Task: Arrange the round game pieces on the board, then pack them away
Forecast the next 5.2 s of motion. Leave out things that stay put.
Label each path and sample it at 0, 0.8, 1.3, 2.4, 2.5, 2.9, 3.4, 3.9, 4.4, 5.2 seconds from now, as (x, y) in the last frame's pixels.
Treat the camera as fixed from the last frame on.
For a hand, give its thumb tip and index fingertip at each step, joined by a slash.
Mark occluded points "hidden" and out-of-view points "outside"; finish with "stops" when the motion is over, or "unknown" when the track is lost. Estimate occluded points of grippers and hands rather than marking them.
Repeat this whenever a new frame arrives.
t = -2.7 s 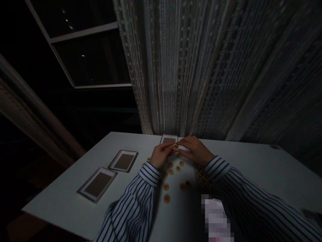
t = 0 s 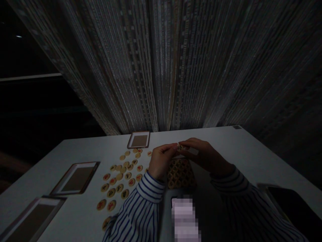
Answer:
round wooden chess piece: (179, 146) (180, 153) hidden hidden hidden hidden hidden hidden hidden hidden
left hand: (180, 146)/(180, 145) (175, 152)/(177, 149) (166, 156)/(166, 153) (165, 159)/(166, 157) (165, 159)/(166, 157) (165, 160)/(166, 157) (165, 160)/(166, 157) (166, 160)/(166, 157) (166, 160)/(167, 160) (167, 161)/(166, 163)
right hand: (181, 154)/(177, 147) (182, 157)/(179, 152) (186, 159)/(185, 157) (188, 162)/(185, 160) (188, 161)/(185, 160) (188, 161)/(185, 160) (189, 161)/(184, 160) (189, 160)/(184, 159) (190, 166)/(187, 163) (190, 168)/(187, 164)

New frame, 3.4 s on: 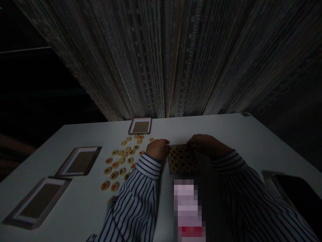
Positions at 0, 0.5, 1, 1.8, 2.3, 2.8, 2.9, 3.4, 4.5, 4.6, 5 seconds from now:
right hand: (192, 147)/(187, 146) (192, 147)/(187, 146) (194, 152)/(191, 149) (193, 154)/(190, 151) (194, 154)/(190, 151) (194, 154)/(191, 151) (194, 156)/(191, 153) (195, 160)/(192, 158) (198, 166)/(194, 164) stops

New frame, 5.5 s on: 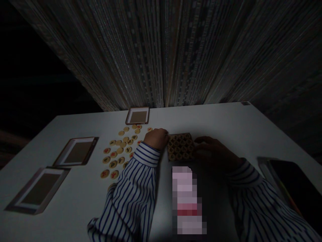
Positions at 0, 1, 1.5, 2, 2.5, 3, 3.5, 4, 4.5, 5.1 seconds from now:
left hand: (168, 136)/(167, 135) (170, 156)/(170, 150) (169, 157)/(170, 150) stops
right hand: (196, 154)/(193, 151) (189, 158)/(189, 152) (189, 157)/(189, 152) (188, 158)/(189, 153) (190, 157)/(190, 152) (188, 158)/(188, 154) (187, 157)/(186, 153) (182, 158)/(182, 156) (181, 159)/(182, 157) (183, 157)/(183, 154)

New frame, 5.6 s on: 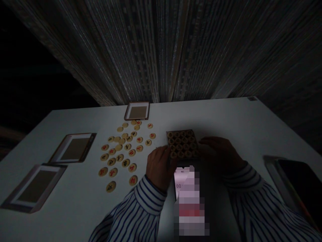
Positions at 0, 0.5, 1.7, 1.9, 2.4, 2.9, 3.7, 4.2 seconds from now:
left hand: (174, 158)/(172, 149) (180, 162)/(178, 150) (178, 158)/(178, 149) (177, 157)/(178, 148) (177, 157)/(177, 149) (177, 159)/(174, 147) (171, 161)/(170, 148) (170, 159)/(170, 147)
right hand: (199, 149)/(198, 143) (195, 154)/(191, 147) (192, 154)/(187, 147) (194, 154)/(189, 148) (194, 153)/(189, 148) (197, 152)/(193, 145) (199, 156)/(194, 146) (198, 156)/(193, 145)

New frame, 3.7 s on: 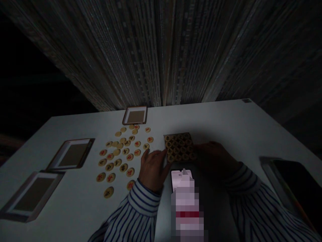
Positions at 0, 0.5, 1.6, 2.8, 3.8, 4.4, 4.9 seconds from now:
square printed cardboard box lid: (135, 116) (135, 116) (135, 116) (135, 116) (135, 116) (130, 107) (137, 110)
left hand: (168, 164)/(167, 151) (167, 162)/(167, 151) (167, 160)/(167, 149) (100, 144)/(105, 139) (123, 118)/(128, 120) (114, 113)/(117, 109) (115, 123)/(116, 112)

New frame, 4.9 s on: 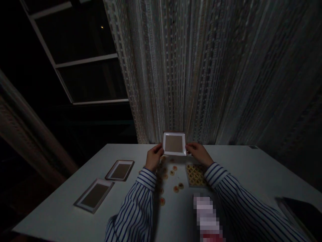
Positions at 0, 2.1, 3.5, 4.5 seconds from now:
square printed cardboard box lid: (174, 144) (197, 173) (197, 173) (198, 168)
right hand: (186, 146)/(183, 147) (215, 177)/(209, 171) (214, 175)/(210, 166) (211, 174)/(217, 164)

